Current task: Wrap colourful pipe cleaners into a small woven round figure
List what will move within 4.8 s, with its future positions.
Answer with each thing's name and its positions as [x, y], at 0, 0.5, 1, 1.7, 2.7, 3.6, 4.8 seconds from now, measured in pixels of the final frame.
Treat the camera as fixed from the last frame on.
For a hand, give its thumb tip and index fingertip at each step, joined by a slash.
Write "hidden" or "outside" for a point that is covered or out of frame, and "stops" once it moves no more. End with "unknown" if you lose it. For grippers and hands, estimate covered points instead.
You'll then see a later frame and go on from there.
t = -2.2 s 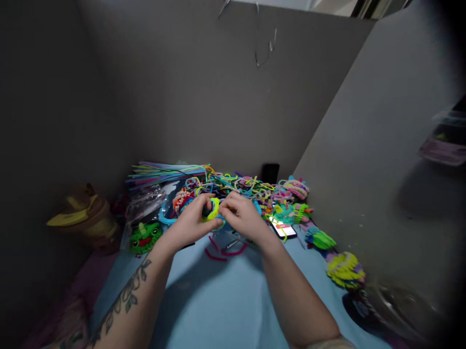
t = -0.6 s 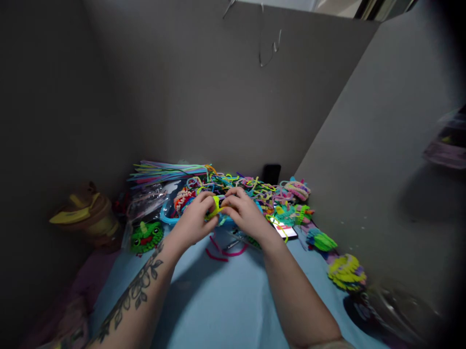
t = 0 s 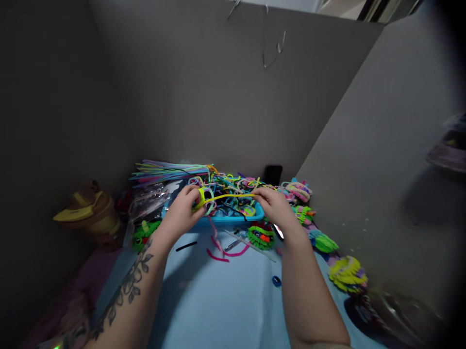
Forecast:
yellow and teal woven pipe cleaner figure with a loose yellow end: [200, 199] [213, 203] [221, 208] [219, 205] [198, 194] [221, 203] [220, 214]
left hand: [204, 206]/[199, 207] [214, 212]/[212, 213] [220, 219]/[220, 220] [217, 214]/[214, 215] [204, 199]/[196, 200] [227, 215]/[222, 192] [224, 220]/[224, 197]
right hand: [254, 196]/[248, 197] [251, 190]/[249, 190] [245, 190]/[245, 192] [226, 212]/[224, 204] [211, 258]/[204, 270] [232, 201]/[229, 204] [232, 208]/[230, 214]

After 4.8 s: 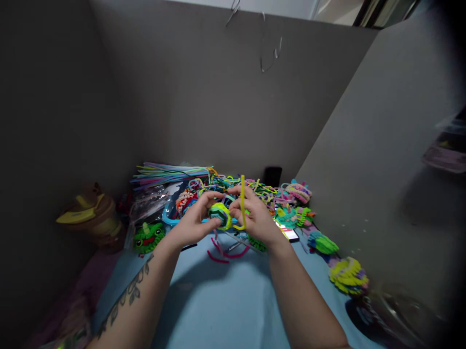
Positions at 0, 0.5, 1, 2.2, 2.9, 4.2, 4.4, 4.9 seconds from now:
yellow and teal woven pipe cleaner figure with a loose yellow end: [221, 215] [214, 206] [205, 203] [215, 215] [217, 197] [220, 203] stops
left hand: [224, 221]/[224, 198] [220, 209]/[214, 191] [214, 203]/[208, 191] [219, 221]/[224, 205] [224, 205]/[212, 188] [223, 207]/[218, 193] [224, 207]/[217, 193] [227, 213]/[220, 210]
right hand: [232, 210]/[230, 215] [234, 212]/[223, 208] [234, 206]/[232, 210] [221, 213]/[225, 218] [230, 197]/[230, 203] [232, 196]/[236, 196] [230, 197]/[234, 197] [229, 199]/[234, 202]

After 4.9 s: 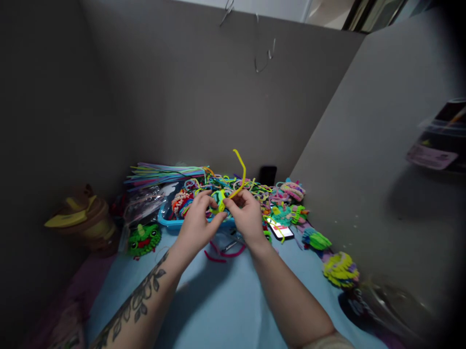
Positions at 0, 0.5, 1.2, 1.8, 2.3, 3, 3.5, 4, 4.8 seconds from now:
yellow and teal woven pipe cleaner figure with a loose yellow end: [218, 202] [220, 203] [217, 205] [213, 209] [213, 224] [209, 212] [213, 209] [207, 203] [187, 196]
left hand: [223, 212]/[216, 210] [220, 212]/[218, 214] [223, 217]/[218, 196] [219, 215]/[220, 198] [218, 234]/[225, 215] [214, 220]/[220, 202] [213, 215]/[222, 201] [211, 209]/[211, 192] [197, 196]/[190, 185]
right hand: [226, 199]/[230, 201] [223, 202]/[227, 203] [224, 202]/[228, 201] [226, 198]/[228, 192] [241, 191]/[238, 187] [226, 206]/[229, 206] [221, 215]/[225, 213] [216, 214]/[217, 195] [209, 252]/[214, 261]

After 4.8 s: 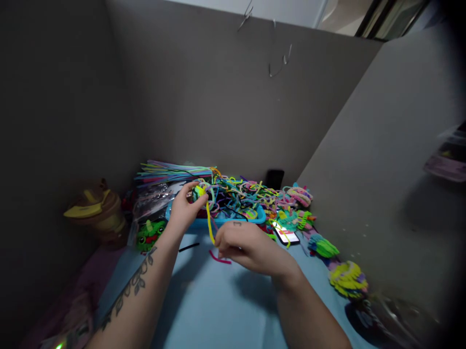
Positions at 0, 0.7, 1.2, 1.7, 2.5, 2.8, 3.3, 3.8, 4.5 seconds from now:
yellow and teal woven pipe cleaner figure with a loose yellow end: [198, 194] [221, 201] [224, 203] [225, 208] [223, 212] [222, 203] [221, 203] [227, 212] [230, 206]
left hand: [206, 195]/[200, 184] [226, 208]/[224, 191] [223, 208]/[227, 192] [232, 220]/[234, 196] [227, 221]/[233, 202] [225, 214]/[225, 191] [226, 213]/[224, 189] [229, 224]/[233, 201] [234, 220]/[232, 195]
right hand: [220, 250]/[225, 259] [231, 204]/[228, 203] [238, 201]/[234, 203] [233, 208]/[233, 211] [231, 205]/[230, 205] [227, 210]/[228, 211] [229, 209]/[230, 212] [235, 203]/[237, 205] [236, 200]/[237, 206]

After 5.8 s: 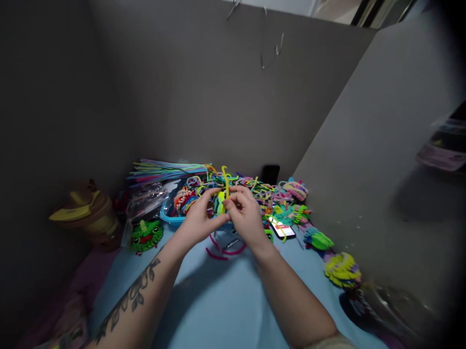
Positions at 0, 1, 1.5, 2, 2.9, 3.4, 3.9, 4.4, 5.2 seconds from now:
yellow and teal woven pipe cleaner figure with a loose yellow end: [221, 204] [218, 201] [217, 203] [218, 203] [220, 207] [219, 206] [228, 216] [214, 207] [213, 207]
left hand: [228, 215]/[222, 191] [220, 212]/[215, 221] [220, 212]/[214, 219] [219, 212]/[214, 221] [224, 214]/[224, 197] [223, 215]/[217, 214] [233, 228]/[220, 221] [225, 220]/[220, 194] [218, 214]/[219, 194]
right hand: [227, 200]/[226, 206] [222, 203]/[222, 210] [220, 204]/[221, 210] [221, 204]/[222, 211] [226, 207]/[229, 213] [222, 207]/[224, 212] [243, 197]/[236, 187] [247, 191]/[243, 190] [224, 210]/[223, 213]

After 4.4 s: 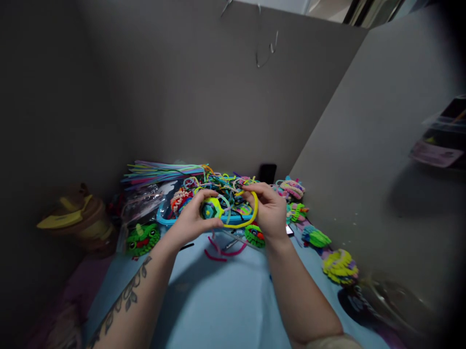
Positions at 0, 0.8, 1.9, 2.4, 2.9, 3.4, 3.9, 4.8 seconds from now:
yellow and teal woven pipe cleaner figure with a loose yellow end: [212, 209] [211, 209] [202, 201] [195, 198] [211, 209] [213, 213] [214, 218] [212, 218]
left hand: [223, 222]/[217, 195] [216, 216]/[216, 196] [210, 203]/[199, 188] [201, 198]/[190, 185] [215, 208]/[210, 193] [220, 212]/[215, 197] [222, 221]/[219, 201] [220, 217]/[216, 206]
right hand: [245, 192]/[241, 191] [222, 212]/[221, 214] [227, 202]/[223, 205] [236, 221]/[232, 224] [224, 207]/[223, 202] [223, 206]/[224, 204] [221, 216]/[224, 217] [225, 206]/[224, 208]

